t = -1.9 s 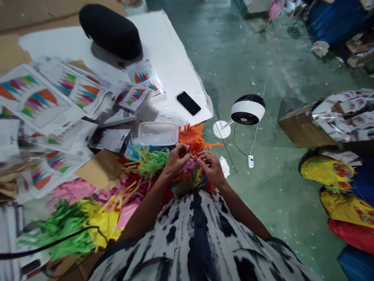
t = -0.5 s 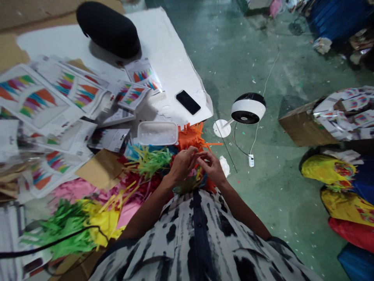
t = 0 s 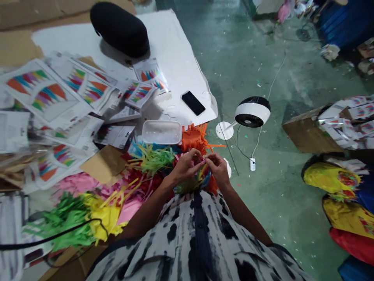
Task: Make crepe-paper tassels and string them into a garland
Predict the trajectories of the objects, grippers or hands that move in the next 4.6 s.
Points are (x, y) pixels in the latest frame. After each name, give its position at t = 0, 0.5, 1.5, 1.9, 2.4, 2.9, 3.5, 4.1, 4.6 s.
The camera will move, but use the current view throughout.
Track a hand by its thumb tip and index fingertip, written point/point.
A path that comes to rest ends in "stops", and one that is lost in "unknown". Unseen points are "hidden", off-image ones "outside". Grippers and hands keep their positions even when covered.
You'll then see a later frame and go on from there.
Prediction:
pink paper tassel: (199, 166) (201, 164) (189, 159) (189, 159) (189, 159) (189, 159) (189, 159) hidden hidden
yellow paper tassel: hidden hidden (145, 166) (135, 167) (152, 171) (150, 167) (138, 173) (188, 171) (193, 170)
left hand: (205, 163)/(201, 159) (203, 165)/(205, 159) (164, 168)/(168, 170) (142, 163)/(143, 162) (155, 170)/(159, 169) (163, 168)/(164, 165) (130, 162)/(138, 160) (196, 155)/(196, 154) (199, 150)/(198, 150)
right hand: (205, 158)/(206, 159) (214, 161)/(215, 163) (211, 160)/(212, 162) (208, 160)/(210, 161) (206, 162)/(208, 164) (204, 163)/(206, 163) (202, 162)/(204, 163) (194, 165)/(196, 166) (199, 163)/(200, 165)

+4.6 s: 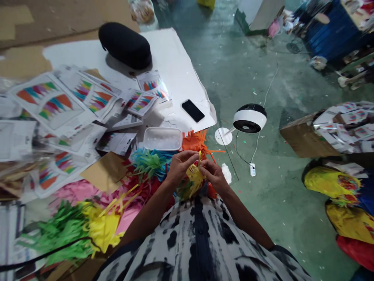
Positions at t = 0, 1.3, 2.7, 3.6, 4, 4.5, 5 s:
yellow paper tassel: (195, 175) (195, 178) (197, 180) (199, 180) (199, 180) (201, 179) (202, 178)
left hand: (200, 156)/(199, 156) (199, 162)/(198, 160) (206, 168)/(204, 169) (211, 167)/(207, 170) (210, 171)/(208, 170) (208, 165)/(205, 166) (203, 160)/(202, 161)
right hand: (201, 168)/(201, 170) (203, 164)/(204, 168) (205, 165)/(208, 168) (208, 166)/(210, 167) (206, 167)/(208, 170) (207, 167)/(208, 169) (207, 165)/(205, 161)

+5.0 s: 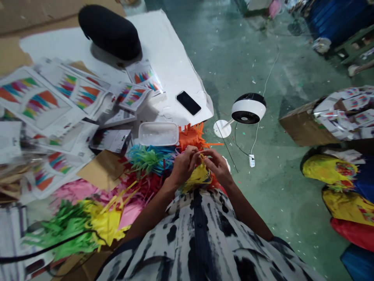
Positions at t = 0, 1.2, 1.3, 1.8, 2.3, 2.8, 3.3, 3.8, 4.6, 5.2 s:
multicolour tassel garland bunch: (196, 180) (193, 178) (195, 177) (187, 174) (185, 174) (190, 182) stops
yellow paper tassel: (198, 173) (191, 179) (192, 177) (181, 170) (181, 170) hidden hidden hidden hidden hidden
light green paper tassel: (144, 158) (144, 158) (144, 158) (145, 160) (147, 161) (183, 171) (184, 167) (183, 166) (183, 164) (184, 169)
white string: hidden (209, 154) (209, 153) (204, 157) (196, 162) hidden hidden hidden hidden hidden
left hand: (200, 155)/(199, 156) (199, 167)/(205, 164) (194, 165)/(200, 160) (155, 164)/(160, 162) (153, 148)/(157, 150) (190, 153)/(189, 153) (190, 153)/(190, 153) (187, 154)/(188, 154) (187, 156)/(183, 154) (192, 159)/(192, 154)
right hand: (204, 160)/(202, 155) (211, 154)/(210, 160) (211, 154)/(211, 160) (205, 157)/(207, 161) (196, 162)/(198, 163) (194, 162)/(195, 164) (194, 163)/(193, 165) (193, 166)/(190, 167) (193, 168)/(187, 168) (193, 163)/(192, 165)

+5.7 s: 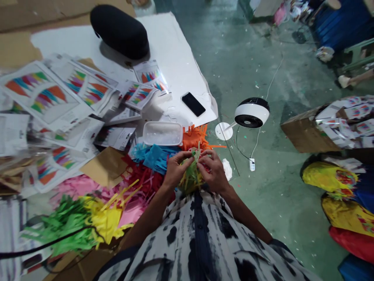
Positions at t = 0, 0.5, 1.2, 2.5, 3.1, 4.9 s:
multicolour tassel garland bunch: (192, 183) (193, 183) (196, 179) (185, 246) (183, 233) hidden
white string: hidden hidden (203, 159) (205, 215) (205, 198) (192, 167)
left hand: (195, 158)/(195, 155) (198, 163)/(199, 160) (200, 164)/(201, 164) (209, 233)/(221, 205) (198, 190)/(201, 180) unknown
right hand: (199, 164)/(198, 165) (201, 162)/(199, 164) (204, 159)/(203, 160) (212, 236)/(209, 231) (223, 230)/(217, 218) (259, 217)/(263, 216)

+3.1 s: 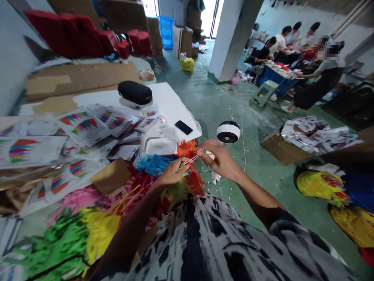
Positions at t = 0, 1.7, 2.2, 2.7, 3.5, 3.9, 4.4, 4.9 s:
multicolour tassel garland bunch: (181, 186) hidden hidden hidden (180, 151) (183, 152) (172, 144) (177, 146)
white string: (193, 159) (188, 176) hidden hidden hidden hidden hidden hidden
right hand: (199, 153)/(197, 155) (258, 217)/(261, 216) (254, 207)/(258, 206) (228, 149)/(227, 143) (188, 130)/(188, 132) (184, 129)/(185, 130) (174, 157)/(173, 151) (183, 162)/(179, 160)

